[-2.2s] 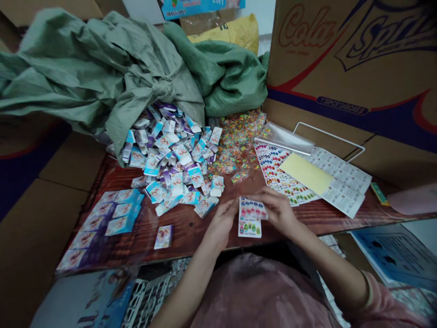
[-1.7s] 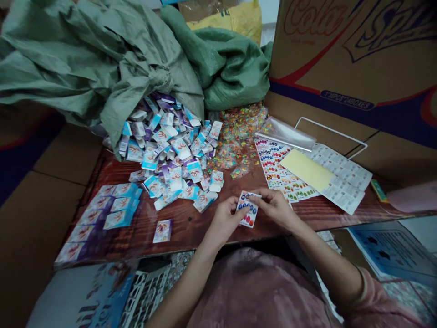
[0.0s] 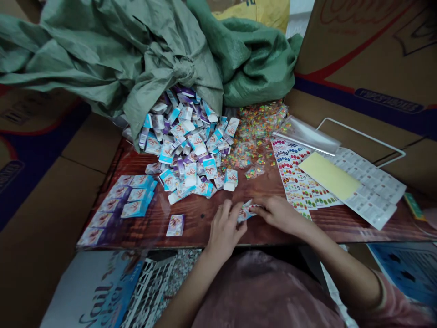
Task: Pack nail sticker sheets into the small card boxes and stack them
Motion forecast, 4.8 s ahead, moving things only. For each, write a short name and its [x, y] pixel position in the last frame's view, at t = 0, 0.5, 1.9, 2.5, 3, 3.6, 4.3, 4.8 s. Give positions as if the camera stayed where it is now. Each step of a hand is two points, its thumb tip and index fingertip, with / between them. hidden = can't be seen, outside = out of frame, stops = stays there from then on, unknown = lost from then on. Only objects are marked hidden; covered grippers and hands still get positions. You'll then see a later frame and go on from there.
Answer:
colorful nail sticker sheet: [251, 209] [246, 197] hidden hidden hidden hidden hidden hidden
small blue and white card box: [244, 212] [243, 205] [247, 204] [249, 207] stops
left hand: [241, 220]/[243, 203] [251, 211]/[243, 198] [255, 208]/[252, 203] [257, 211]/[256, 208] [251, 203]/[255, 206] [247, 200]/[248, 205] [249, 202]/[250, 202] [246, 204]/[246, 193]
right hand: [250, 207]/[248, 209] [251, 179]/[245, 175] [254, 199]/[251, 199] [255, 202]/[252, 202] [253, 207]/[251, 208] [255, 212]/[250, 207] [255, 206]/[249, 205] [253, 206]/[249, 201]

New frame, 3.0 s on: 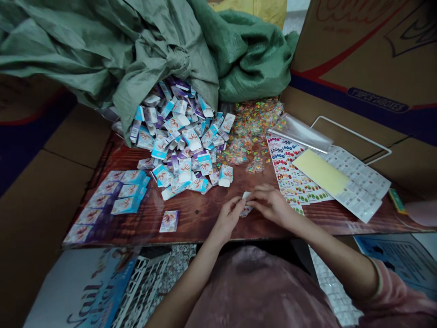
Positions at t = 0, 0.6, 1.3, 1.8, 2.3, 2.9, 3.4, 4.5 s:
small blue and white card box: [245, 205] [243, 204] [244, 206] [243, 203] [242, 206] [240, 208] hidden [210, 221]
small blue and white card box: [226, 176] [226, 176] [226, 176] [226, 176] [226, 176] [226, 176] [225, 179] [240, 199]
left hand: [246, 198]/[250, 201] [242, 195]/[243, 200] [244, 198]/[245, 198] [242, 199]/[242, 189] [241, 202]/[244, 192] [240, 202]/[242, 194] unknown
right hand: [248, 202]/[247, 203] [250, 207]/[245, 202] [251, 201]/[244, 201] [248, 201]/[244, 196] [250, 204]/[242, 202] [246, 208]/[239, 202] [222, 187]/[221, 171] [284, 179]/[289, 164]

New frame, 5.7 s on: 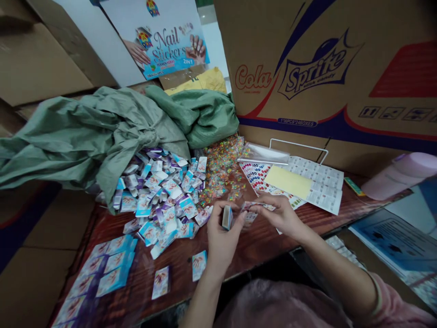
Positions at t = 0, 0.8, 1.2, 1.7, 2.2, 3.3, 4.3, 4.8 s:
small blue and white card box: [227, 218] [219, 220] [225, 228] [222, 227] [221, 226] [218, 229] [221, 227] [236, 227]
colorful nail sticker sheet: [251, 212] [239, 236] [244, 225] [242, 228] [239, 235] [237, 230] [242, 229] [250, 209]
left hand: [246, 214]/[237, 212] [236, 220]/[226, 217] [242, 229]/[231, 226] [239, 227]/[229, 225] [237, 227]/[229, 221] [237, 229]/[228, 222] [240, 227]/[232, 227] [243, 227]/[235, 223]
right hand: [252, 208]/[248, 209] [243, 226]/[234, 211] [244, 212]/[241, 215] [245, 215]/[237, 211] [242, 225]/[233, 214] [239, 228]/[232, 212] [247, 233]/[234, 224] [250, 210]/[245, 212]

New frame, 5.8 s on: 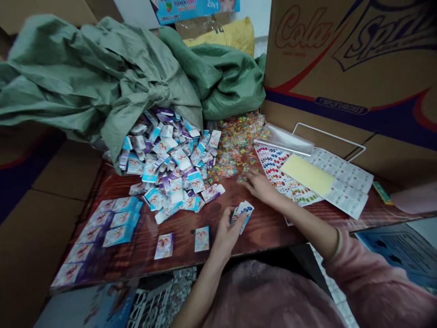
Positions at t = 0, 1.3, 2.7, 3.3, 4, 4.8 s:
right hand: [243, 183]/[243, 181] [246, 211]/[242, 208] [245, 214]/[245, 207] [247, 210]/[245, 210] [250, 214]/[247, 213] [251, 220]/[242, 213]

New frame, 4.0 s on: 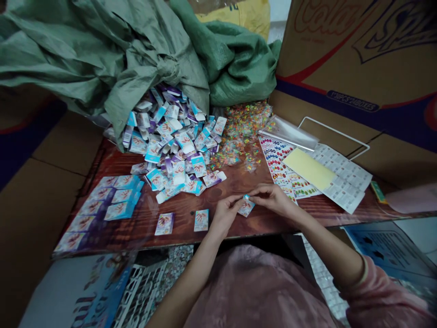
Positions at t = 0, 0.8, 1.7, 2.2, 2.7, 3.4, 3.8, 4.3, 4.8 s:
small blue and white card box: [246, 206] [244, 207] [201, 221] stops
small blue and white card box: [194, 187] [194, 187] [191, 188] [214, 204] [239, 203] [249, 184] [262, 199] [256, 197] [251, 196]
colorful nail sticker sheet: hidden [281, 184] [281, 184] [281, 184] [279, 180] [278, 201] [279, 216] [280, 217] [273, 215]
left hand: [246, 200]/[247, 196] [247, 199]/[248, 195] [196, 217]/[196, 209] [215, 206]/[212, 188] [254, 207]/[244, 205] [270, 190]/[259, 183] [278, 203]/[269, 196] [276, 204]/[263, 197] [269, 207]/[257, 198]
right hand: [250, 200]/[247, 199] [252, 204]/[243, 198] [197, 190]/[197, 185] [214, 201]/[213, 193] [279, 187]/[280, 176] [283, 201]/[285, 189] [280, 206]/[283, 181] [292, 194]/[287, 190] [283, 195]/[278, 189]

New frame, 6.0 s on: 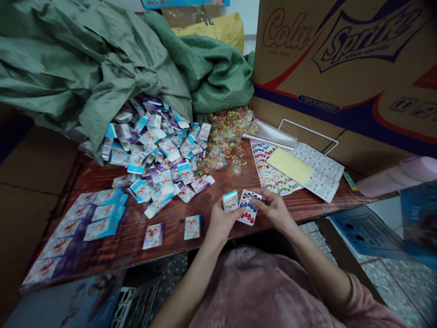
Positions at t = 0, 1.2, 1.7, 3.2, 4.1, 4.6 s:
colorful nail sticker sheet: [249, 207] [244, 207] [233, 200] hidden hidden hidden
left hand: [247, 207]/[238, 200] [245, 210]/[239, 210] [236, 203]/[234, 205] [234, 201]/[234, 201] [234, 201]/[236, 200] [236, 202]/[238, 202]
right hand: [251, 201]/[248, 193] [246, 203]/[240, 204] [234, 196]/[231, 196] [236, 197]/[230, 198] [238, 197]/[231, 200] [239, 197]/[235, 197]

